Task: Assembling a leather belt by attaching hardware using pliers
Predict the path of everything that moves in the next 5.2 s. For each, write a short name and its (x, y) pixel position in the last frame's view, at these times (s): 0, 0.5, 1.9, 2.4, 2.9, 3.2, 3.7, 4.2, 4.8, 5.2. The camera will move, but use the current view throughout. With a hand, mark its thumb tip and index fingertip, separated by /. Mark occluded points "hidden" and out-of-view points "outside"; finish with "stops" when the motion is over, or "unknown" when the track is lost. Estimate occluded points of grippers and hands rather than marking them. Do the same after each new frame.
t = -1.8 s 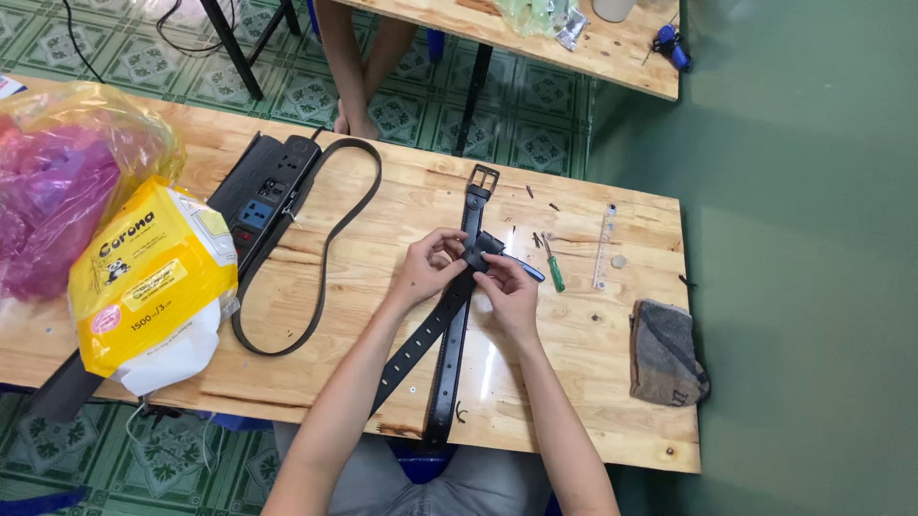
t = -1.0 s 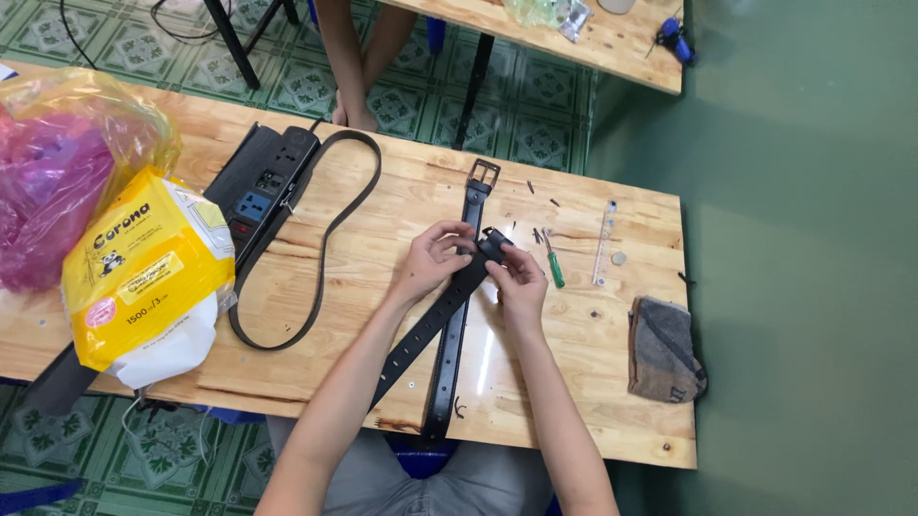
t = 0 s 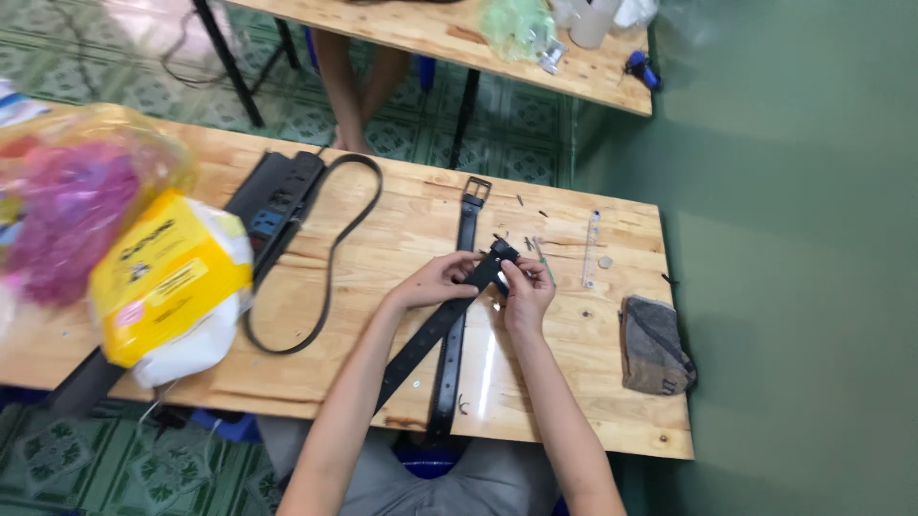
black belt with wide slotted holes: (425, 341) (388, 375) (350, 330) (362, 317) (350, 332) (352, 324) (359, 317) stops
blue-handled cutting pliers: (502, 288) (502, 288) (502, 288) (500, 277) (501, 273) (500, 272) (521, 257) (508, 244) (481, 269) (482, 270)
left hand: (479, 293)/(483, 259) (307, 510)/(320, 455) (266, 419)/(285, 400) (405, 338)/(412, 314) (419, 249)/(401, 209) (418, 239)/(406, 200) (421, 235)/(415, 206) (443, 236)/(445, 215) (479, 253)/(478, 247) (480, 253)/(479, 245)
right hand: (506, 260)/(522, 268) (500, 234)/(514, 241) (472, 238)/(465, 233) (495, 294)/(499, 280) (491, 292)/(509, 270) (492, 288)/(504, 269) (506, 273)/(530, 258) (503, 264)/(517, 249) (484, 281)/(500, 271) (491, 272)/(493, 255)

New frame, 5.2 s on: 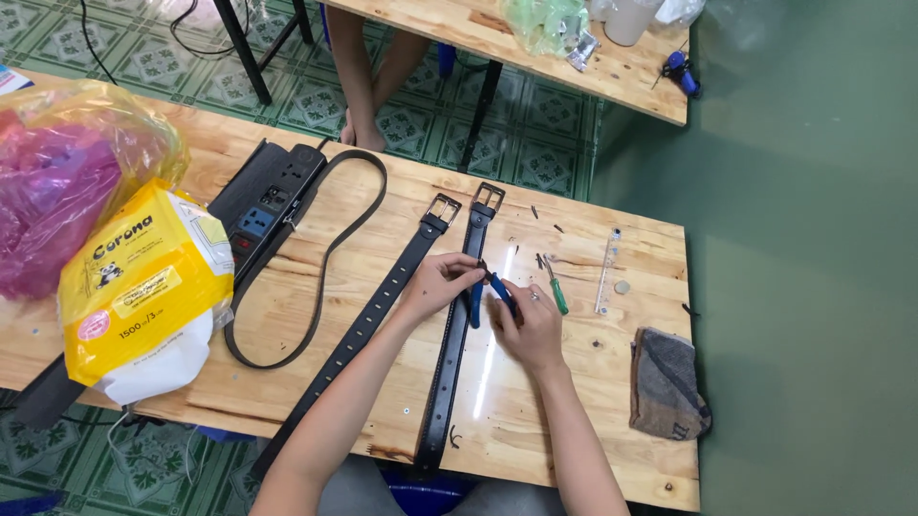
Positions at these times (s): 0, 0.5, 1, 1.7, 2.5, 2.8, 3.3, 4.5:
blue-handled cutting pliers: (488, 290) (500, 291) (512, 287) stops
left hand: (486, 273)/(486, 265) (477, 266)/(480, 262) (468, 256)/(476, 258) (481, 272)/(481, 266) (489, 297)/(490, 293) (487, 299)/(491, 295) (492, 293)/(493, 290) (483, 270)/(486, 272)
right hand: (497, 299)/(500, 280) (519, 295)/(515, 280) (528, 291)/(524, 278) (531, 292)/(532, 283) (500, 308)/(490, 286) (495, 310)/(487, 290) (490, 312)/(491, 288) (499, 302)/(492, 298)

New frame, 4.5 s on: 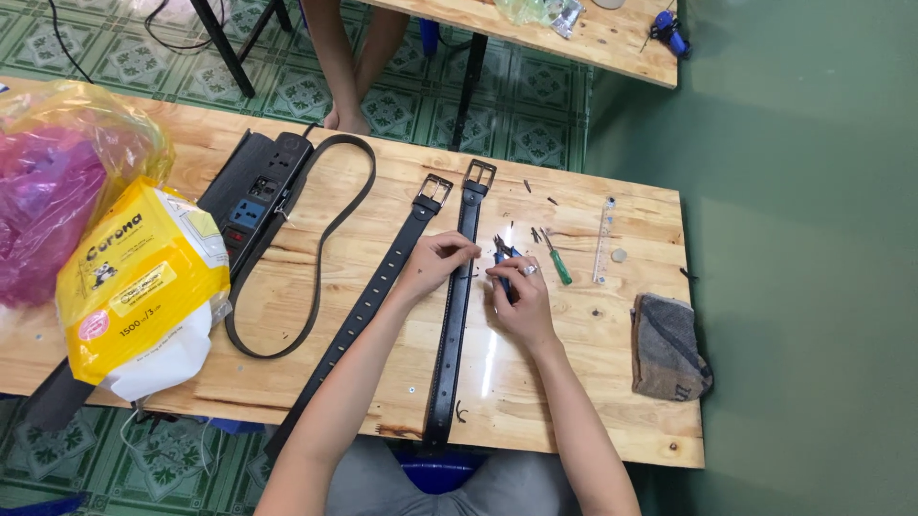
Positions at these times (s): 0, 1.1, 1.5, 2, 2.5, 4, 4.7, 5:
left hand: (477, 246)/(480, 248) (473, 242)/(472, 231) (471, 242)/(467, 230) (454, 229)/(458, 211) (471, 246)/(466, 236) (465, 239)/(467, 236) (458, 229)/(461, 249) (472, 241)/(466, 250)

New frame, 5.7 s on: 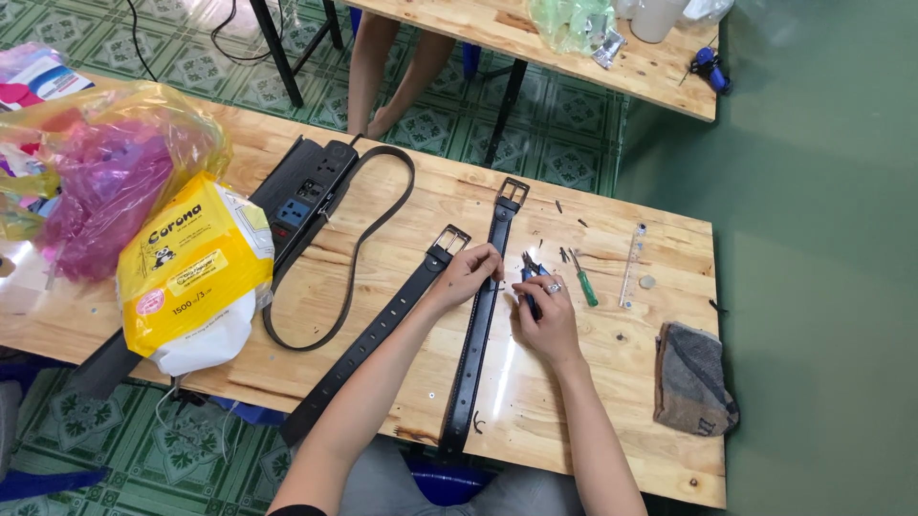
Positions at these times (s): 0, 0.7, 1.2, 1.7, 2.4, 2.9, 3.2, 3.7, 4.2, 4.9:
left hand: (501, 255)/(505, 271) (490, 244)/(481, 258) (487, 261)/(475, 264) (502, 265)/(494, 271) (531, 292)/(529, 287) (525, 283)/(532, 270) (522, 288)/(533, 268) (519, 283)/(532, 270) (515, 277)/(528, 275) (516, 276)/(527, 277)
right hand: (520, 296)/(513, 287) (522, 296)/(513, 289) (520, 296)/(512, 289) (523, 296)/(514, 290) (532, 290)/(527, 285) (536, 291)/(542, 278) (528, 291)/(536, 274) (537, 286)/(552, 267) (541, 287)/(550, 278) (547, 283)/(547, 283)

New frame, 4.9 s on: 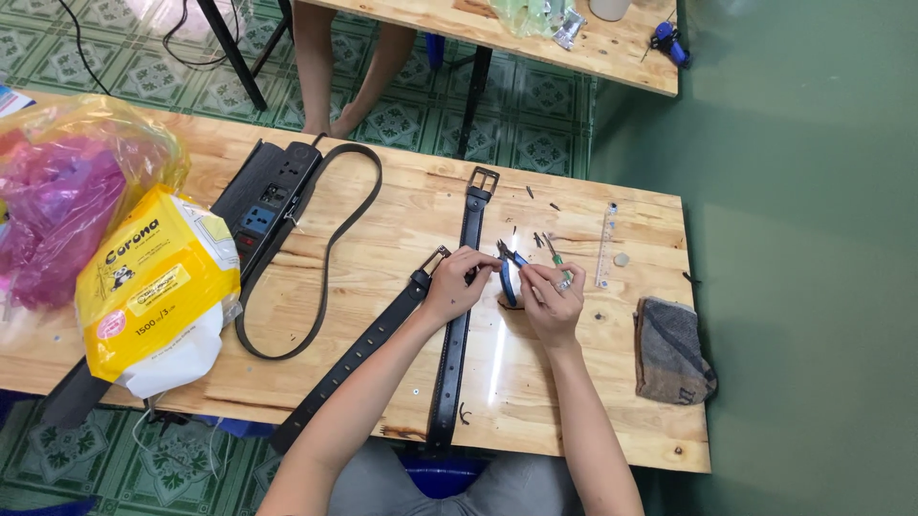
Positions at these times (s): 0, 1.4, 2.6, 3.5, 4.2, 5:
right hand: (520, 270)/(520, 270) (547, 262)/(549, 260) (549, 263)/(540, 252) (518, 269)/(517, 267) (529, 267)/(530, 264) (713, 328)/(746, 378)

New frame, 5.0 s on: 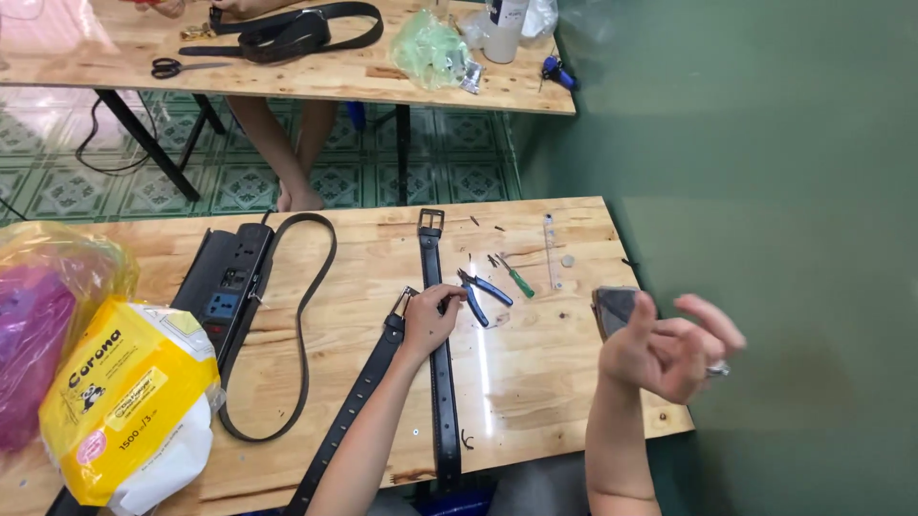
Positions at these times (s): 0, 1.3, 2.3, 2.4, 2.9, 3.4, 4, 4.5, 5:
black belt with small round holes: (440, 357) (440, 357) (432, 340) stops
blue-handled cutting pliers: (479, 292) (473, 294) (472, 281) (471, 279) (462, 279) (465, 278) (464, 275) (461, 277) (458, 281)
left hand: (456, 299)/(468, 297) (434, 278)/(448, 282) (427, 291)/(408, 261) (427, 290)/(408, 263) (423, 288)/(428, 272) (425, 270)/(434, 285) (419, 279)/(435, 281) (429, 281)/(431, 267) (429, 281)/(427, 265)
right hand: (647, 291)/(682, 323) (481, 300)/(488, 284) (472, 292)/(476, 282) (472, 291)/(476, 280) (462, 291)/(464, 277) (463, 290)/(465, 277) (461, 286)/(465, 275) (460, 288)/(463, 276) (457, 291)/(457, 277)

